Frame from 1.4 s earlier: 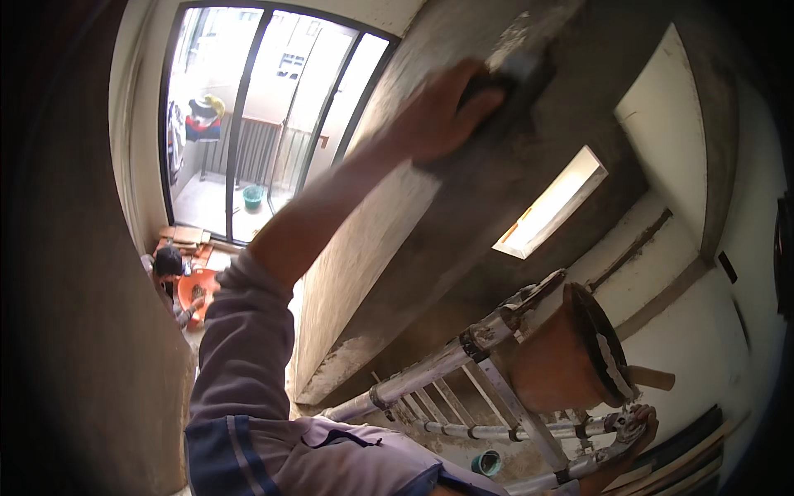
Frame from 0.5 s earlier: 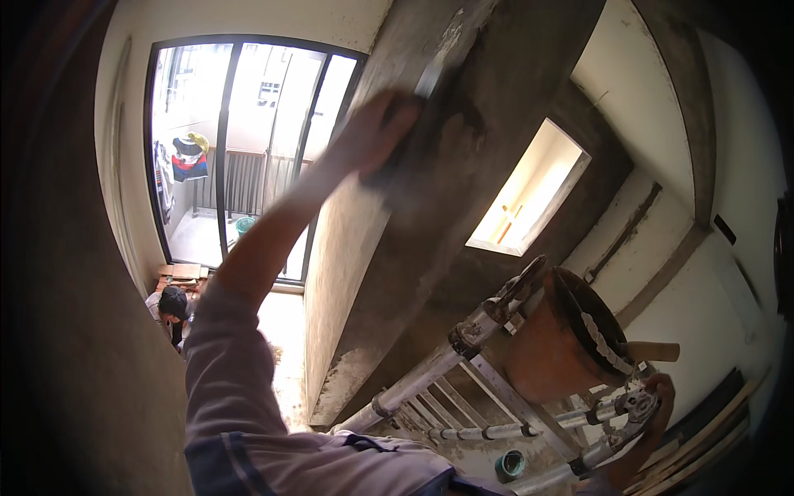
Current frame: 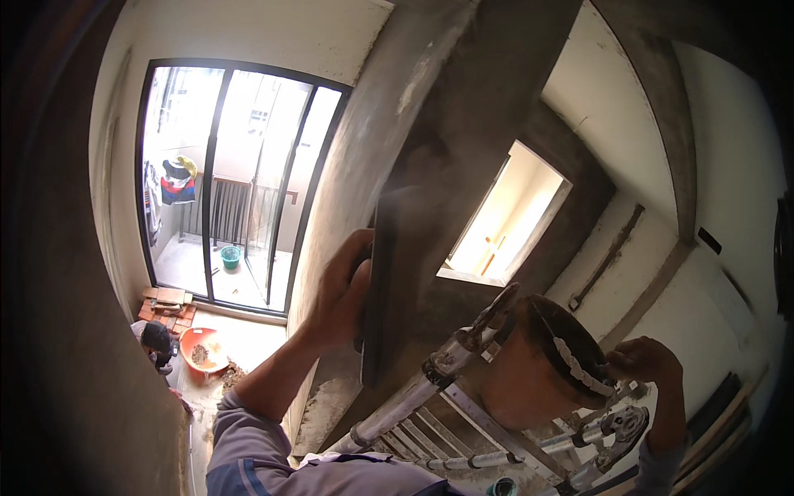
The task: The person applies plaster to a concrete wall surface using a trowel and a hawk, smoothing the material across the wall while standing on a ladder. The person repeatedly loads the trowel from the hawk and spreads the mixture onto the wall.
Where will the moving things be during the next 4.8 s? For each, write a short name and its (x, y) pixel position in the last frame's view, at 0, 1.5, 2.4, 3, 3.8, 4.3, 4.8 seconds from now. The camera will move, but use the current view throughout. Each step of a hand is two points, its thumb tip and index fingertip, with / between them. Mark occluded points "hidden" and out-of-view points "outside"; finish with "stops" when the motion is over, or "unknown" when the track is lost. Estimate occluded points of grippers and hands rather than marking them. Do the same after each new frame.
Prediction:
dark rectangular plastering float: (376, 291) (560, 270) (557, 256) (340, 148) (436, 7) outside (399, 62)
wooden-handled steel trowel: (613, 365) (610, 313) (627, 322) (622, 367) (629, 367) stops
left hand: (375, 257)/(389, 240) (542, 256)/(560, 259) (536, 251)/(549, 250) (307, 150)/(314, 132) outside outside (420, 23)/(417, 14)
right hand: (613, 364)/(613, 358) (649, 318)/(633, 343) (642, 372)/(654, 354) (628, 355)/(629, 336) (651, 408)/(648, 397) (646, 409)/(638, 401) (638, 414)/(632, 403)

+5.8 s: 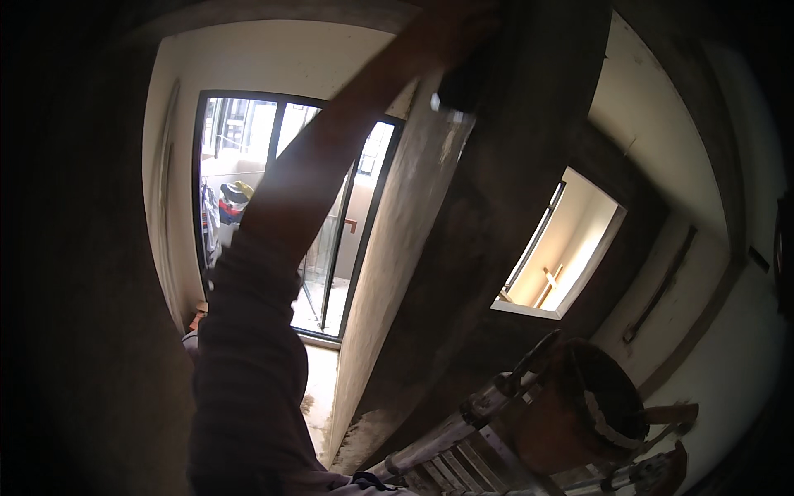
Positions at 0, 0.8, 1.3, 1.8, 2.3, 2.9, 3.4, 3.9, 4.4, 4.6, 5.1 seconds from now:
dark rectangular plastering float: (471, 64) (492, 27) (423, 229) (468, 108) (385, 226) (394, 307) (446, 153) (331, 358) (481, 349) (537, 307) (543, 298)
wooden-handled steel trowel: (665, 414) (665, 414) (665, 414) (665, 414) (665, 414) (665, 414) (665, 414) (665, 414) (651, 409) (648, 411) (656, 378)
left hand: (490, 39)/(486, 32) outside (415, 211)/(419, 186) (478, 59)/(476, 42) (375, 195)/(379, 174) (386, 298)/(393, 270) (439, 103)/(445, 91) (319, 343)/(318, 318) (458, 317)/(483, 302) (524, 282)/(548, 275) (544, 272)/(566, 266)
right hand: (676, 455)/(675, 444) (674, 458)/(674, 446) (680, 456)/(676, 446) (682, 454)/(684, 441) (686, 452)/(687, 440) (683, 456)/(686, 444) (680, 454)/(685, 440) (680, 454)/(684, 439) (666, 400)/(667, 386) (654, 424)/(663, 411) (691, 402)/(696, 390)

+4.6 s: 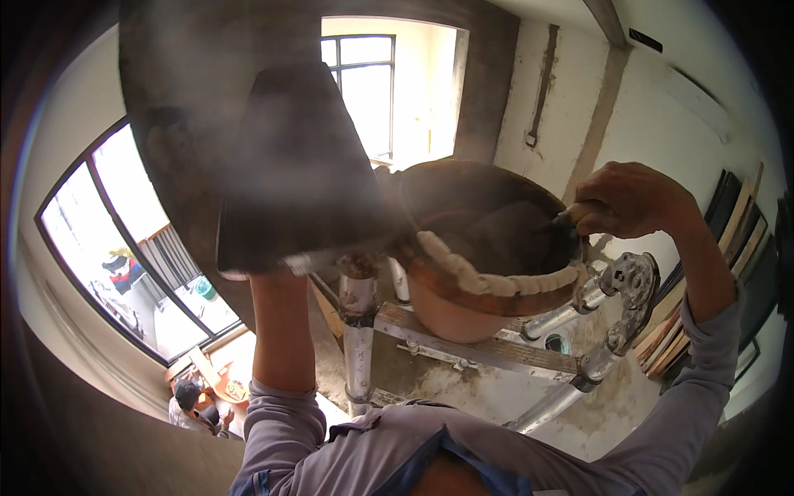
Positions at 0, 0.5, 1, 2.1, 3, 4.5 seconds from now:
dark rectangular plastering float: (304, 174) (317, 158) (321, 159) (331, 174) (336, 174) (350, 148)
wooden-handled steel trowel: (571, 218) (559, 171) (549, 182) (491, 204) (488, 209) (526, 169)
left hand: (261, 161)/(298, 129) (291, 131)/(328, 104) (314, 138)/(352, 114) (308, 163)/(342, 137) (299, 157)/(333, 131) (338, 149)/(371, 128)
right hand: (589, 231)/(593, 210) (629, 188)/(627, 171) (619, 180)/(615, 161) (555, 182)/(544, 163) (557, 195)/(548, 170) (619, 156)/(587, 178)

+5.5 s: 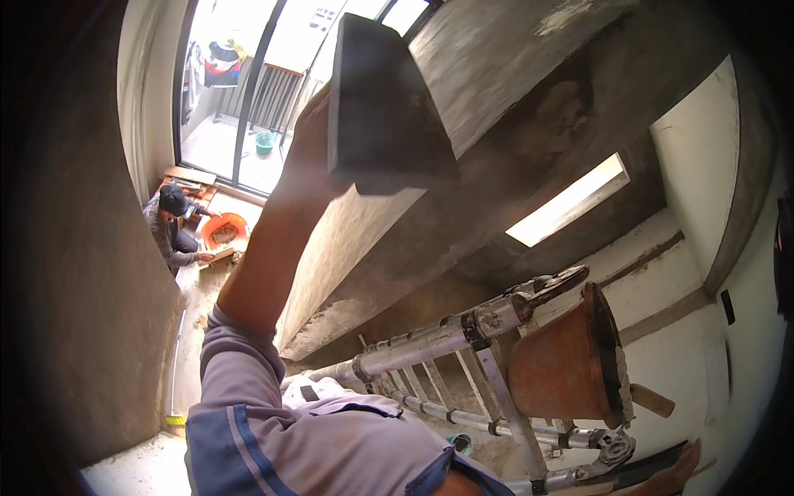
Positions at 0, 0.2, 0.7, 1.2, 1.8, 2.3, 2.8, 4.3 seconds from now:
dark rectangular plastering float: (385, 112) (430, 76) (489, 63) (495, 98) (381, 205) (496, 107) (493, 84) (546, 35)
left hand: (371, 102)/(387, 82) (423, 42)/(444, 49) (515, 15)/(510, 14) (533, 50)/(525, 31) (376, 190)/(379, 162) (507, 91)/(505, 65) (491, 52)/(488, 29) outside
right hand: (695, 451)/(700, 441) (654, 457)/(656, 442) (627, 439)/(636, 433) (622, 440)/(632, 435) (627, 444)/(642, 439) (630, 451)/(637, 442) (647, 437)/(632, 432) (637, 440)/(624, 443)

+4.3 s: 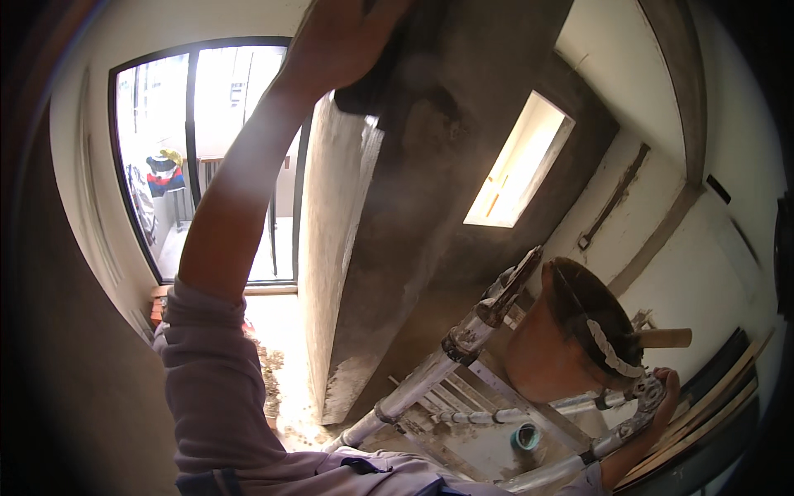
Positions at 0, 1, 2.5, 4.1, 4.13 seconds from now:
dark rectangular plastering float: (382, 68) (356, 234) (358, 192) (364, 35) (371, 24)
left hand: outside (340, 223)/(339, 197) (365, 138)/(359, 114) outside outside

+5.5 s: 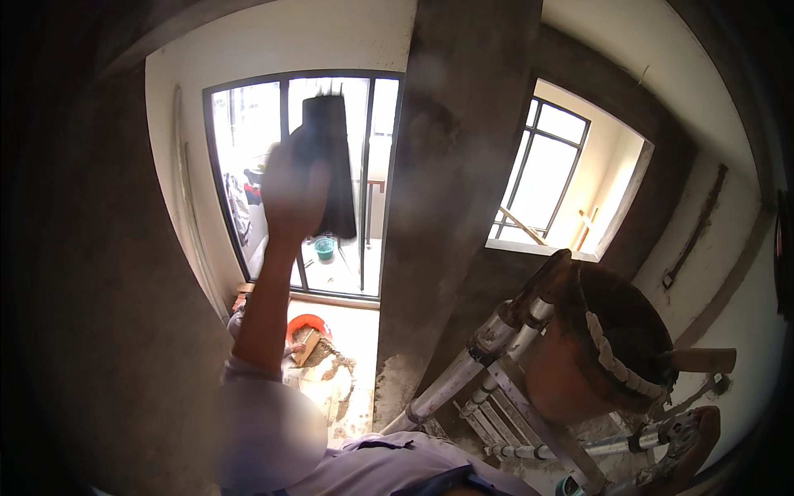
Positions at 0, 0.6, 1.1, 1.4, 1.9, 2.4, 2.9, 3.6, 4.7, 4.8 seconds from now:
dark rectangular plastering float: (330, 167) (469, 175) (609, 176) (598, 191) (588, 208) (597, 209) (613, 218) (567, 195) (376, 7) (378, 4)
wooden-handled steel trowel: (695, 360) (695, 360) (689, 363) (691, 347) (685, 339) (695, 276) (664, 282) (696, 356) stops
left hand: (322, 161)/(309, 132) (469, 168)/(472, 128) (587, 130)/(601, 140) (598, 148)/(620, 156) (583, 176)/(605, 180) (585, 191)/(602, 195) (596, 195)/(618, 204) (532, 190)/(535, 167) outside outside

